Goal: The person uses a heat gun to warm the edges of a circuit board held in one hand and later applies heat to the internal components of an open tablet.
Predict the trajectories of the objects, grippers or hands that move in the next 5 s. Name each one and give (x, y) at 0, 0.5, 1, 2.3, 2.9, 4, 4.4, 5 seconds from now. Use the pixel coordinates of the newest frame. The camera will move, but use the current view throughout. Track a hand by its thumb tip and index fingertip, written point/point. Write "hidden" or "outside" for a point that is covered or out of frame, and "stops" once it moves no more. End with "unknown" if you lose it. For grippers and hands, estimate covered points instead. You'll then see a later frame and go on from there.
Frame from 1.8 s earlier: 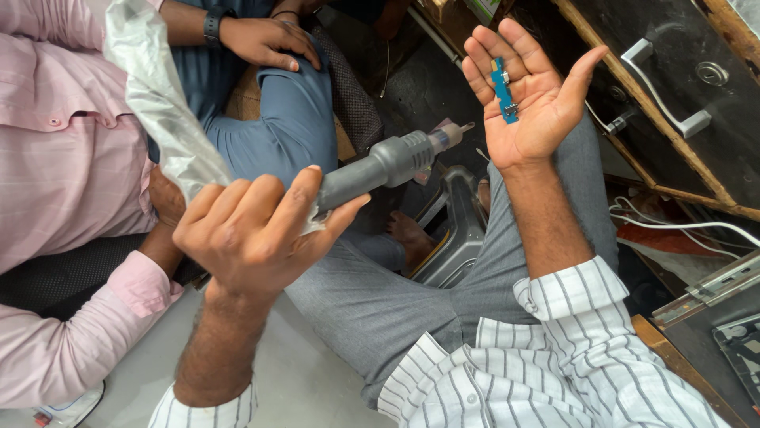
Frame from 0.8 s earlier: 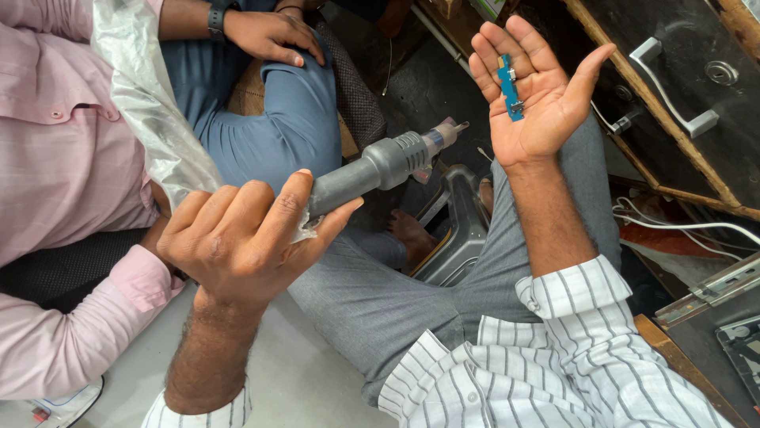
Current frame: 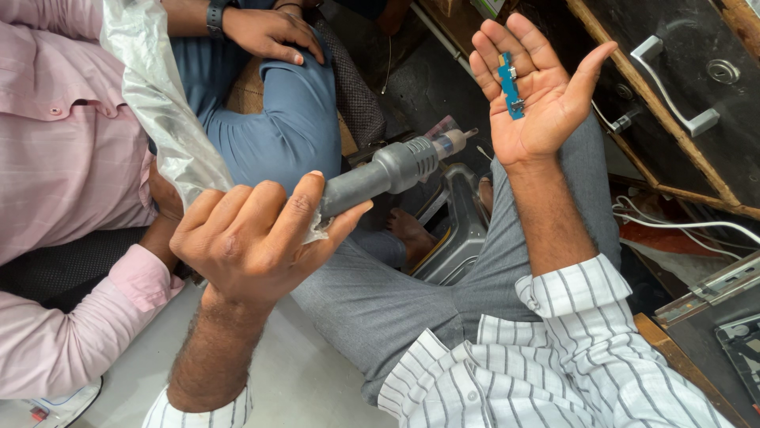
gray heat gun: (367, 181) (359, 168) (369, 160) (368, 177) (381, 177) (375, 168) (370, 162) (367, 147)
left hand: (358, 206)/(310, 179) (352, 194)/(301, 171) (367, 182)/(310, 161) (358, 206)/(303, 176) (375, 196)/(322, 171) (374, 187)/(318, 167) (367, 185)/(311, 164) (365, 172)/(306, 149)
right hand: (621, 53)/(515, 22) (622, 53)/(515, 23) (623, 51)/(515, 21) (572, 49)/(484, 21) stops

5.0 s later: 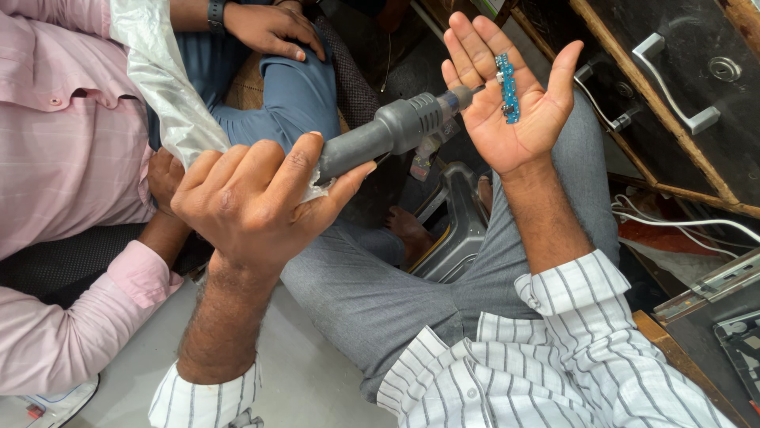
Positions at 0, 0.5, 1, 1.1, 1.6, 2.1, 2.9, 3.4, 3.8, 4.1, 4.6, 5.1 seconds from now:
gray heat gun: (369, 141) (377, 134) (383, 130) (384, 129) (383, 125) (383, 128) (383, 127) (389, 142) (391, 147) (391, 146) (388, 162) (375, 168)
left hand: (367, 166)/(308, 143) (375, 159)/(314, 135) (382, 151)/(322, 129) (383, 149)/(324, 127) (381, 146)/(322, 124) (385, 147)/(324, 127) (385, 147)/(326, 126) (388, 159)/(331, 138) (389, 162)/(336, 143) (391, 162)/(336, 146) (386, 177)/(331, 160) (375, 186)/(318, 168)

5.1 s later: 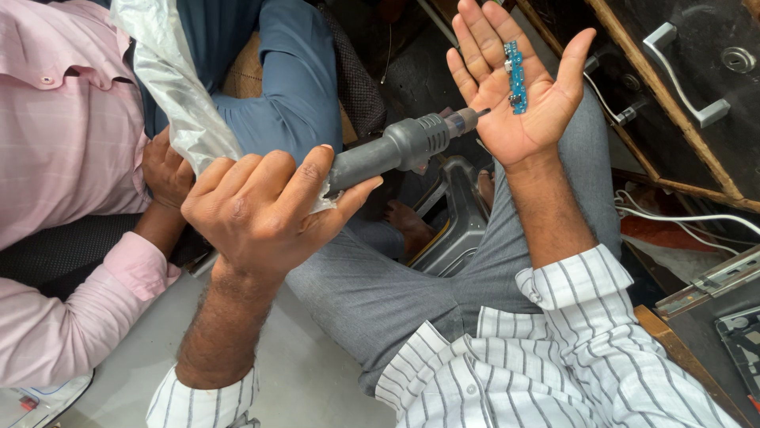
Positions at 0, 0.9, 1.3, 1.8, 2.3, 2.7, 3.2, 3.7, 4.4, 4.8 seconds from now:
gray heat gun: (376, 158) (377, 160) (371, 149) (369, 138) (375, 154) (367, 157) (362, 161) (370, 159) (369, 139) (383, 162)
left hand: (376, 177)/(317, 157) (372, 184)/(317, 159) (370, 175)/(312, 149) (369, 164)/(309, 139) (371, 182)/(312, 156) (363, 182)/(305, 157) (357, 188)/(300, 163) (365, 185)/(310, 160) (370, 165)/(307, 141) (382, 180)/(323, 160)

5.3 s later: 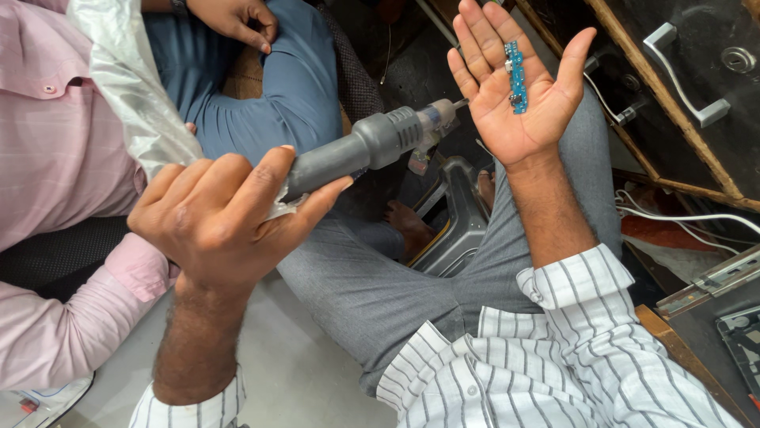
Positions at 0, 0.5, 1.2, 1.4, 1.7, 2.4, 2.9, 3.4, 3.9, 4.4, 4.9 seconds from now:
gray heat gun: (344, 157) (311, 176) (319, 168) (317, 164) (320, 170) (334, 170) (336, 175) (347, 180) (334, 161) (332, 149) (338, 159)
small blue circuit board: (515, 77) (515, 78) (515, 80) (516, 79) (514, 79) (493, 92) (489, 90) (491, 88) stops
left hand: (340, 182)/(279, 158) (300, 207)/(245, 176) (306, 196)/(248, 171) (307, 191)/(249, 165) (310, 200)/(251, 169) (324, 197)/(267, 165) (325, 203)/(272, 170) (340, 203)/(283, 172) (330, 183)/(267, 163) (327, 177)/(264, 155) (330, 187)/(272, 156)

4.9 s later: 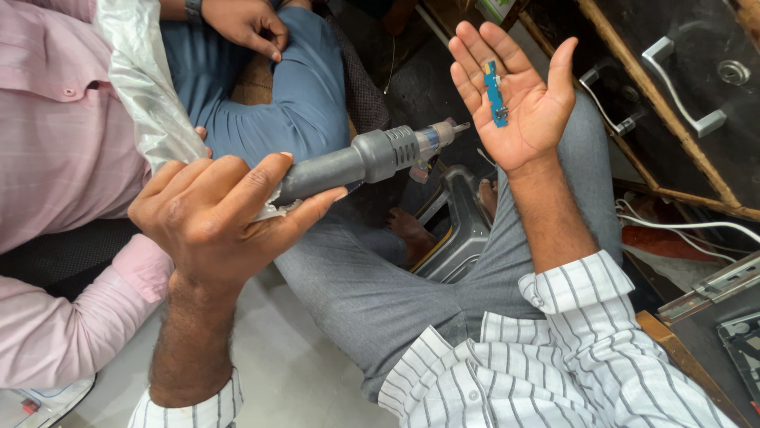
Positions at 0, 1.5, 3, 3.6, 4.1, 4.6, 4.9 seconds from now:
gray heat gun: (342, 168) (259, 9) (211, 46) (229, 55) (244, 63) (210, 39) outside
small blue circuit board: (495, 94) (602, 371) outside stops
left hand: (334, 194)/(278, 164) (362, 86)/(325, 42) (340, 14)/outside unknown
right hand: (580, 39)/(486, 37) (572, 288)/(517, 268) (728, 344)/outside (678, 329)/outside (694, 341)/outside (664, 397)/(756, 398) outside

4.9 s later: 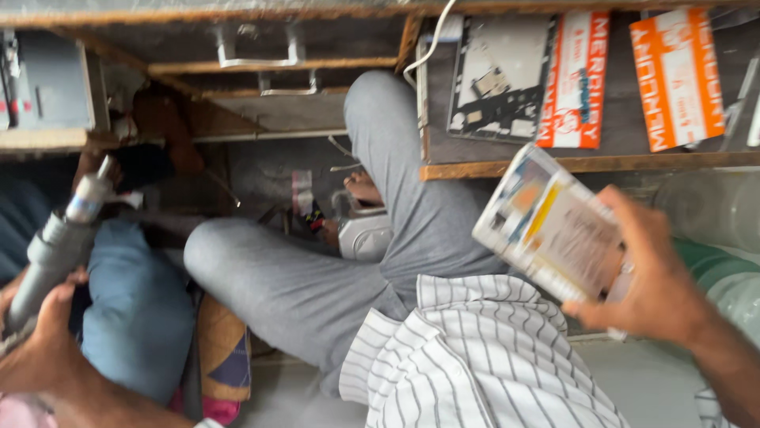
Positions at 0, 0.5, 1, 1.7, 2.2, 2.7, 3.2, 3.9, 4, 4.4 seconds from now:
gray heat gun: (46, 270) (57, 274) (79, 273) (88, 277) (106, 280) (126, 274) (131, 267) (131, 263) (130, 263) (117, 264)
open white tablet: (563, 233) (446, 288) (464, 289) (68, 375) (87, 206) (56, 209) (79, 204) (84, 205) stops
left hand: (61, 261)/(31, 269) (75, 288)/(45, 290) (101, 295)/(53, 304) (105, 285)/(62, 300) (121, 297)/(68, 312) (131, 291)/(86, 308) (139, 283)/(94, 299) (141, 279)/(94, 293) (139, 279)/(93, 293) (127, 279)/(82, 298)
right hand: (572, 303)/(613, 195) (510, 294)/(506, 219) (523, 235)/(505, 248) (362, 174)/(290, 233) (254, 99)/(206, 161) (255, 100)/(204, 150) (258, 98)/(211, 149) stops

